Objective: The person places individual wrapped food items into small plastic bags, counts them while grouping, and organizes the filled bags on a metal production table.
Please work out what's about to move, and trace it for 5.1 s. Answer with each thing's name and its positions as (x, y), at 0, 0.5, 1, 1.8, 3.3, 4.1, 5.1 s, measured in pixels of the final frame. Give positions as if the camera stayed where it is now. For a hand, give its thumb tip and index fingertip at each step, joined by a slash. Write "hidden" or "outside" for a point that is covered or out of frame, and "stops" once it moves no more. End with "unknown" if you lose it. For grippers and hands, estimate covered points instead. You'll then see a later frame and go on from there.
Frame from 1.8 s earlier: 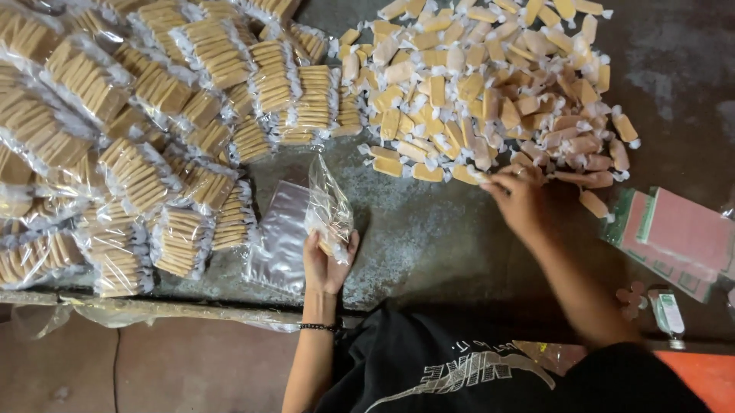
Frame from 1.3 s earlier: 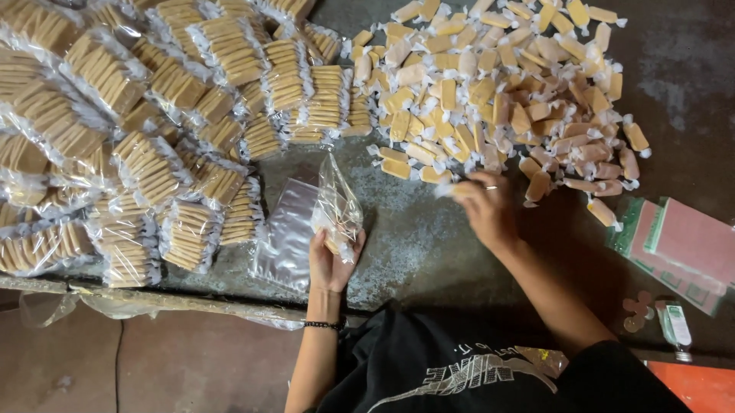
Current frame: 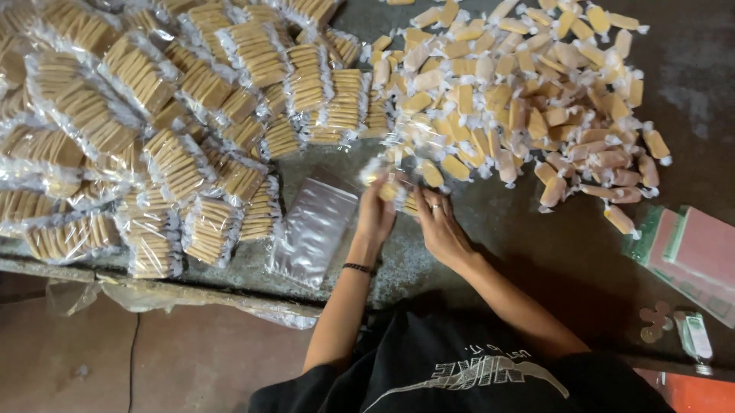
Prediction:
clear plastic candy bag: (390, 170) (401, 203) (411, 237) (443, 245) (324, 235) (334, 235) (334, 235)
bunch of wrapped yellow candies: (411, 202) (529, 163) (460, 239) (457, 253) hidden hidden hidden
left hand: (386, 174)/(392, 171) (378, 206)/(388, 201) (409, 235)/(411, 227) (441, 249)/(438, 240) (312, 238)/(333, 222) (324, 238)/(340, 231) (318, 242)/(337, 230)
right hand: (415, 217)/(416, 190) (504, 190)/(526, 152) (475, 253)/(465, 226) (470, 273)/(456, 232) (613, 204)/(624, 192) (473, 235)/(465, 229) (451, 235)/(449, 221)

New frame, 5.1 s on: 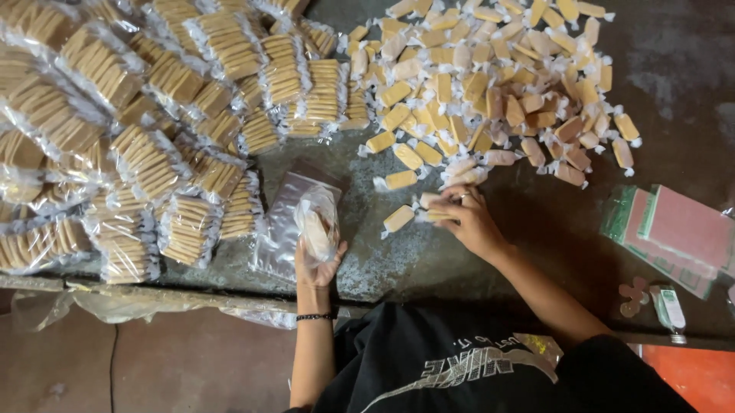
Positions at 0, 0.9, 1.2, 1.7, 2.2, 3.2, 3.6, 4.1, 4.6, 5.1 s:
clear plastic candy bag: (317, 226) (320, 221) (338, 188) (373, 170) (372, 172) (411, 194) (414, 190) (416, 193) (419, 197) (425, 197)
bunch of wrapped yellow candies: (436, 209) (397, 229) (393, 224) (394, 221) (400, 223) (460, 175) (503, 162) (516, 173) (460, 238) (464, 239)
left hand: (301, 234)/(320, 221) (305, 229)/(324, 217) (326, 197)/(338, 185) (362, 178)/(373, 170) (364, 177)/(373, 167) (404, 196)/(406, 185) (400, 192)/(406, 186) (403, 199)/(412, 187) (406, 203)/(411, 193) (408, 205)/(413, 194)
right hand: (434, 220)/(432, 205) (401, 244)/(392, 228) (393, 238)/(385, 212) (400, 236)/(403, 205) (404, 235)/(413, 203) (458, 197)/(455, 166) (507, 170)/(509, 149) (524, 196)/(516, 161) (472, 254)/(457, 218) (473, 258)/(458, 225)

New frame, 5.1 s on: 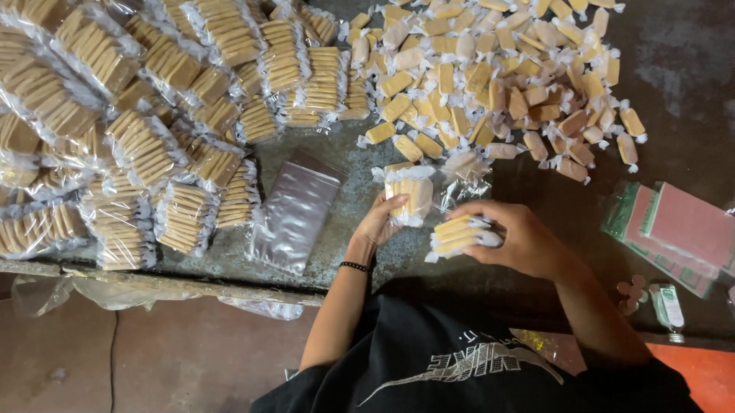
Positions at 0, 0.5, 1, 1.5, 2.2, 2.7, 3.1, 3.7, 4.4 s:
clear plastic candy bag: (425, 192) (427, 193) (426, 191) (426, 193) (424, 188) (434, 201) (434, 197) (433, 219) (445, 209)
bunch of wrapped yellow candies: (462, 235) (499, 222) (475, 233) (470, 235) (464, 248) (452, 248) (554, 203) (455, 229) hidden
left hand: (407, 199)/(413, 188) (412, 202)/(410, 191) (413, 198)/(413, 181) (416, 200)/(417, 182) (406, 196)/(407, 179) (421, 205)/(422, 186) (407, 200)/(417, 188) (423, 214)/(429, 199) (388, 215)/(415, 175)
right hand: (470, 255)/(457, 221) (511, 233)/(495, 203) (479, 251)/(481, 214) (473, 249)/(477, 216) (463, 268)/(470, 229) (454, 268)/(459, 229) (544, 225)/(573, 192) (462, 245)/(450, 203) (484, 192)/(478, 180)

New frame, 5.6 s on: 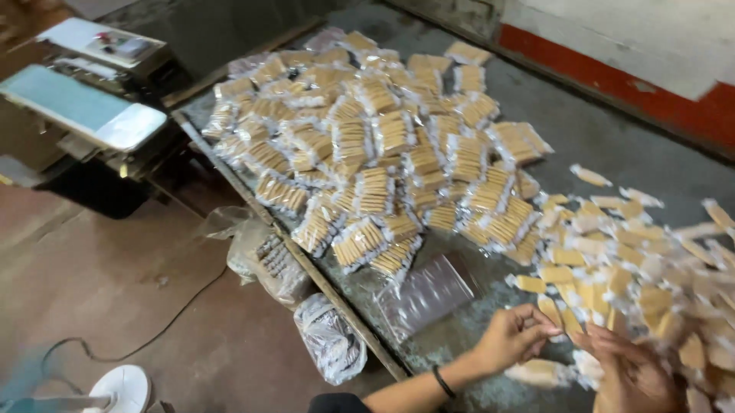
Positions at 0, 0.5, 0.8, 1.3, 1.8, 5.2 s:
clear plastic candy bag: hidden (523, 408) (529, 407) (560, 372) (578, 372) hidden
left hand: (553, 335)/(552, 334) (470, 366)/(485, 361) outside (537, 372)/(538, 365) (586, 384)/(593, 364) (452, 282)/(458, 254)
right hand: (601, 339)/(597, 345) outside/(549, 412) outside (556, 395)/(556, 391) (569, 400)/(588, 393) unknown

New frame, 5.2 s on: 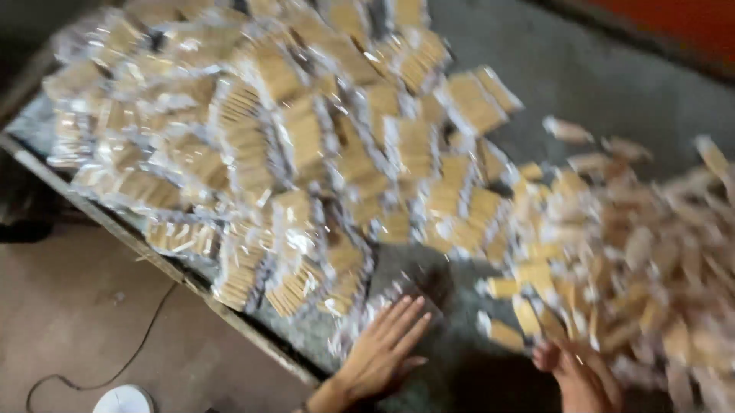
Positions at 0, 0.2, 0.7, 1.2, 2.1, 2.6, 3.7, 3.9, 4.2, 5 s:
clear plastic candy bag: (385, 315) (394, 327) outside (455, 384) (410, 368) (397, 375) (476, 343) (510, 389) (496, 370) (495, 362)
bunch of wrapped yellow candies: hidden hidden hidden (511, 371) (535, 383) (531, 348) outside outside outside outside
left hand: (416, 347)/(417, 311) (413, 364)/(421, 336) outside (464, 386)/(462, 385) (388, 372)/(390, 361) (400, 387)/(390, 391) (497, 405)/(519, 373) outside/(539, 402) outside/(531, 392) (504, 396)/(525, 372)

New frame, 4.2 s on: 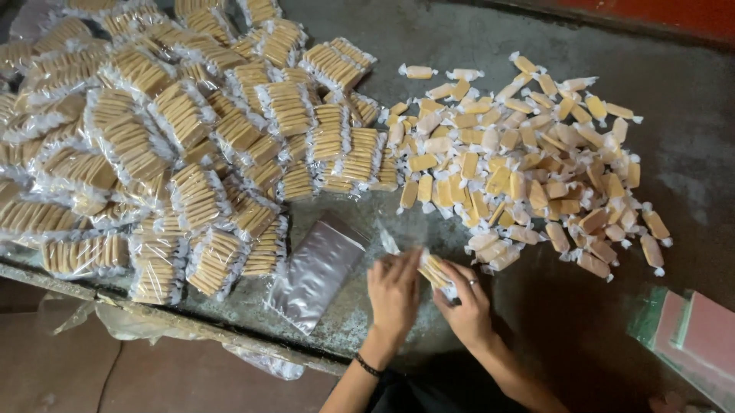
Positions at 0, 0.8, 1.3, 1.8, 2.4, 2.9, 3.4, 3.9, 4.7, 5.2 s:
clear plastic candy bag: (393, 243) (404, 251) (404, 245) (420, 262) (428, 280) (440, 284) (464, 296) (445, 307) (373, 262) (375, 261)
bunch of wrapped yellow candies: (438, 274) (450, 285) (433, 271) (419, 270) (426, 282) (443, 290) (444, 290) (434, 301) (363, 275) (363, 274)
bunch of pale wrapped candies: (494, 250) (494, 250) (494, 250) (494, 250) (494, 250) (494, 250) (494, 250) (494, 250) (464, 290) (484, 251)
left hand: (423, 269)/(422, 248) (419, 276)/(427, 248) (429, 288)/(443, 257) (438, 294)/(452, 269) (433, 270)/(431, 259) (390, 261)/(410, 256) (440, 288)/(449, 302) (447, 311)/(449, 302) (361, 269)/(366, 268) (362, 271)/(369, 269)
right hand: (439, 282)/(443, 265) (451, 290)/(456, 276) (441, 287)/(441, 266) (428, 290)/(435, 260) (433, 301)/(439, 271) (442, 303)/(452, 275) (453, 293)/(455, 269) (444, 302)/(448, 292) (463, 289)/(466, 279) (490, 261)/(490, 259)

